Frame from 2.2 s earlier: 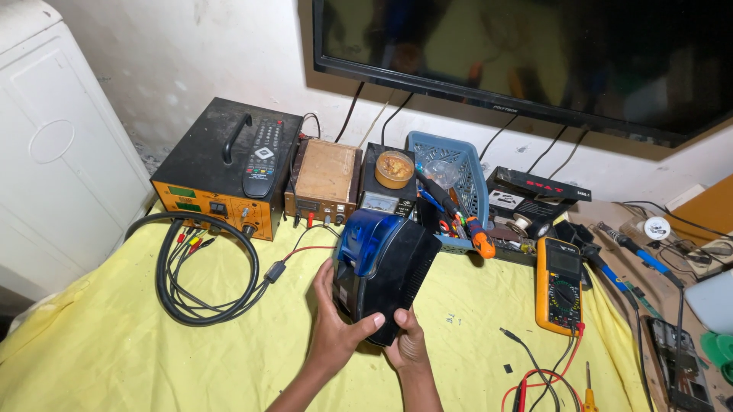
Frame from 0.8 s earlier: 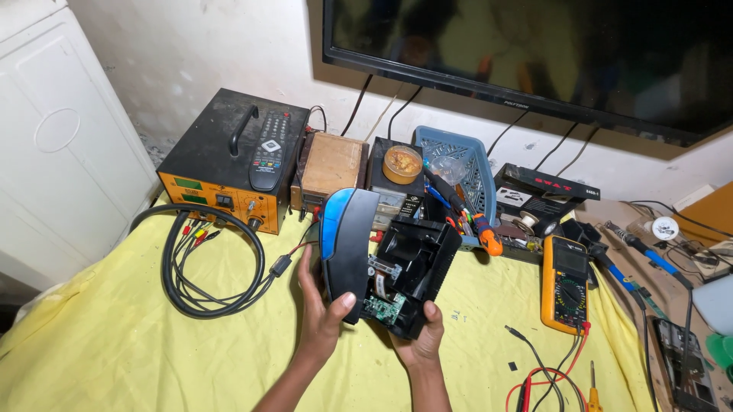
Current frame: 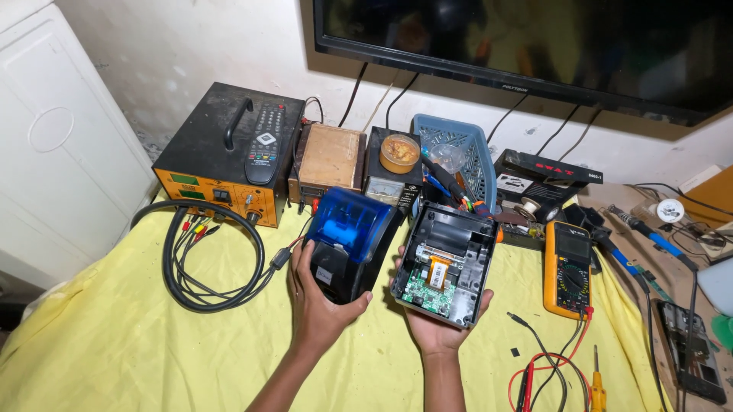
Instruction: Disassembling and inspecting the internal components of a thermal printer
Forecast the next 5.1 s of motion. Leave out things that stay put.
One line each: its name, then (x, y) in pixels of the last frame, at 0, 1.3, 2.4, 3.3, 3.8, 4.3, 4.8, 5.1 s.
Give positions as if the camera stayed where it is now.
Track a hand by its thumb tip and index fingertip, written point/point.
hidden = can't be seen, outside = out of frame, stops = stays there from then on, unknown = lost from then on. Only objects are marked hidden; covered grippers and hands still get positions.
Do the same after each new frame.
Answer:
black printer cover with blue lid: (349, 244) (360, 254) (336, 255) (321, 246) (309, 246) stops
black printer base with circuit board: (444, 264) (461, 267) (449, 266) (436, 263) (410, 265) (407, 266) (415, 271) (412, 272)
left hand: (367, 296)/(310, 243) (367, 309)/(332, 248) (323, 308)/(314, 232) (284, 293)/(308, 219) (354, 264)/(365, 250) (355, 274)/(362, 248) (373, 293)/(372, 260) (369, 295)/(369, 259)
right hand: (491, 291)/(442, 240) (507, 295)/(460, 240) (496, 293)/(446, 239) (480, 285)/(431, 239) (458, 277)/(423, 251) (448, 284)/(426, 260) (463, 289)/(447, 278) (458, 289)/(444, 281)

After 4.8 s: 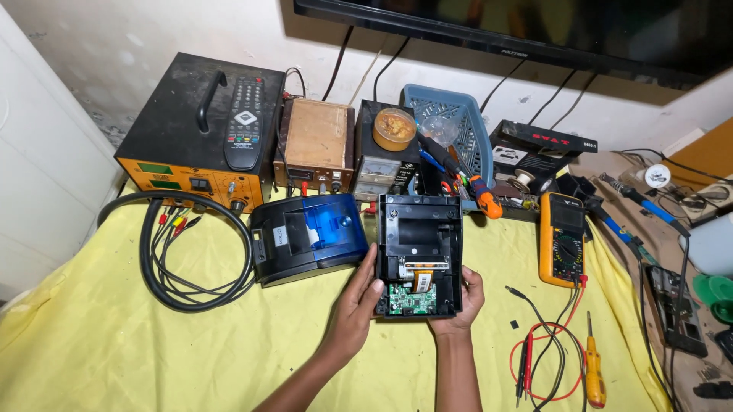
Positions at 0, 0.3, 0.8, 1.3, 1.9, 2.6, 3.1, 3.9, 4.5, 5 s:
left hand: (379, 284)/(375, 248) (375, 286)/(371, 247) (381, 294)/(367, 249) (385, 298)/(363, 249) (377, 316)/(365, 251) (391, 318)/(362, 250) (392, 316)/(365, 249) (393, 318)/(365, 249) (398, 317)/(363, 252) (399, 319)/(363, 252)

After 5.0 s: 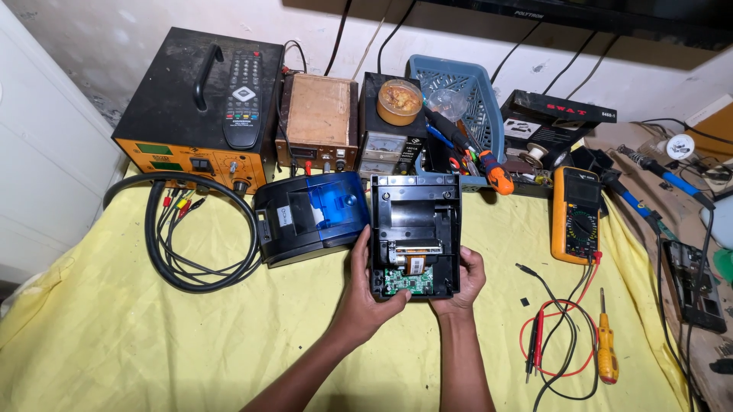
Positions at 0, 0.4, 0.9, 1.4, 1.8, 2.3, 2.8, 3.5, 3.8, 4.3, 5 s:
black printer base with circuit board: (415, 237) (414, 237) (421, 231) (429, 241) (430, 242) (432, 242) (436, 245) (433, 243) (430, 253) (440, 278) (454, 304)
black power cable with barrel plug: (572, 323) (572, 323) (572, 323) (572, 323) (572, 323) (572, 323) (572, 323) (572, 323) (524, 269) (526, 266) (555, 302)
left hand: (405, 296)/(366, 230) (405, 294)/(366, 229) (385, 268)/(378, 229) (390, 274)/(381, 232) (392, 275)/(384, 235) (394, 277)/(386, 235) (395, 279)/(388, 235) (389, 274)/(386, 235) (371, 262)/(392, 245) (375, 268)/(400, 253) (385, 280)/(402, 268)
right hand: (466, 249)/(445, 238) (465, 251)/(446, 240) (473, 246)/(452, 225) (442, 302)/(449, 267) (440, 304)/(448, 271) (441, 304)/(451, 273) (441, 305)/(450, 275) (446, 306)/(452, 274) (532, 282)/(533, 265) (526, 273)/(528, 266) (540, 312)/(524, 259)

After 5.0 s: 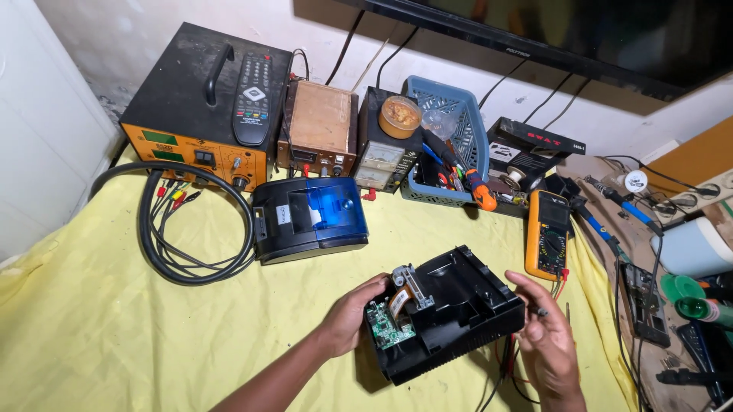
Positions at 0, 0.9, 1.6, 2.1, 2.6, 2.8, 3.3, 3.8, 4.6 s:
black printer base with circuit board: (444, 312) (455, 286) (434, 264) (430, 264) (432, 267) (433, 267) (435, 273) (444, 285) (444, 288)
black power cable with barrel plug: (538, 311) (538, 286) (546, 310) (445, 289) (443, 292) (442, 293) (449, 311) (451, 317) (448, 317)
left hand: (381, 286)/(395, 277) (376, 288)/(391, 261) (354, 260)/(409, 278) (353, 261)/(410, 279) (359, 266)/(412, 283) (361, 265)/(407, 276) (369, 271)/(399, 262) (378, 281)/(400, 261) (380, 285)/(402, 259)
right hand: (525, 320)/(510, 273) (500, 271)/(500, 259) (564, 305)/(535, 264) (445, 292)/(446, 282) (444, 292)/(445, 292) (451, 301)/(442, 290) (451, 303)/(436, 291) (447, 312)/(440, 305) (443, 314)/(438, 307)

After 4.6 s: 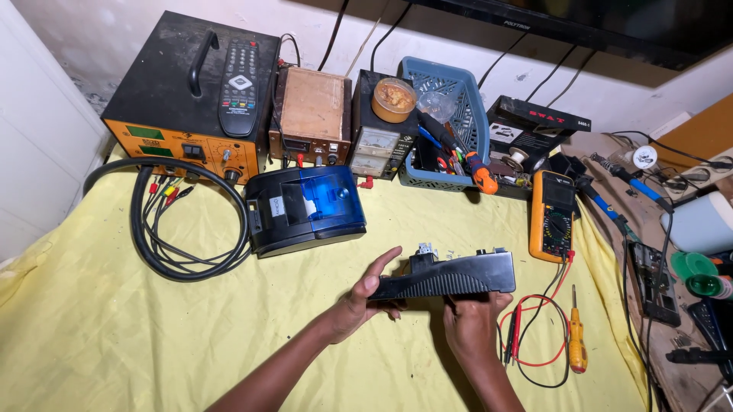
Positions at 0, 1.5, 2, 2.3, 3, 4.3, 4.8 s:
black printer base with circuit board: (444, 276) (445, 274) (464, 303) (455, 289) stops
black power cable with barrel plug: (450, 304) (444, 306) (461, 333) (472, 353) (505, 408) stops
left hand: (377, 276)/(400, 248) (379, 279)/(401, 248) (408, 329)/(391, 244) (421, 354)/(394, 253) (412, 320)/(397, 247) (392, 290)/(396, 254) (392, 290)/(396, 255)
right hand: (446, 302)/(439, 294) (443, 296)/(435, 295) (480, 336)/(473, 332) (499, 348)/(487, 299) (489, 318)/(478, 296) (488, 317)/(476, 311) (487, 317)/(475, 310)

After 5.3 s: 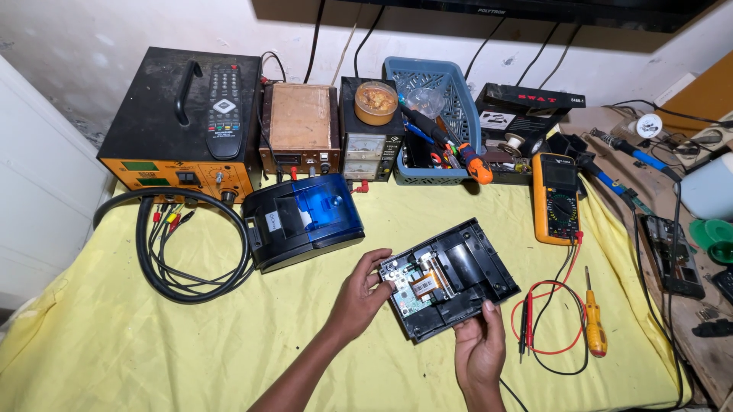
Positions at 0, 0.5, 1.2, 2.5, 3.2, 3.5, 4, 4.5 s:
left hand: (390, 288)/(390, 253) (389, 289)/(390, 253) (390, 289)/(389, 253) (406, 313)/(383, 242) (403, 313)/(386, 244) (405, 319)/(382, 243) (406, 314)/(390, 256) (405, 312)/(391, 261)
right hand: (489, 305)/(477, 300) (490, 306)/(477, 298) (490, 306)/(478, 299) (490, 306)/(476, 290) (489, 307)/(477, 288) (490, 308)/(476, 287) (495, 310)/(485, 281) (493, 311)/(484, 284)

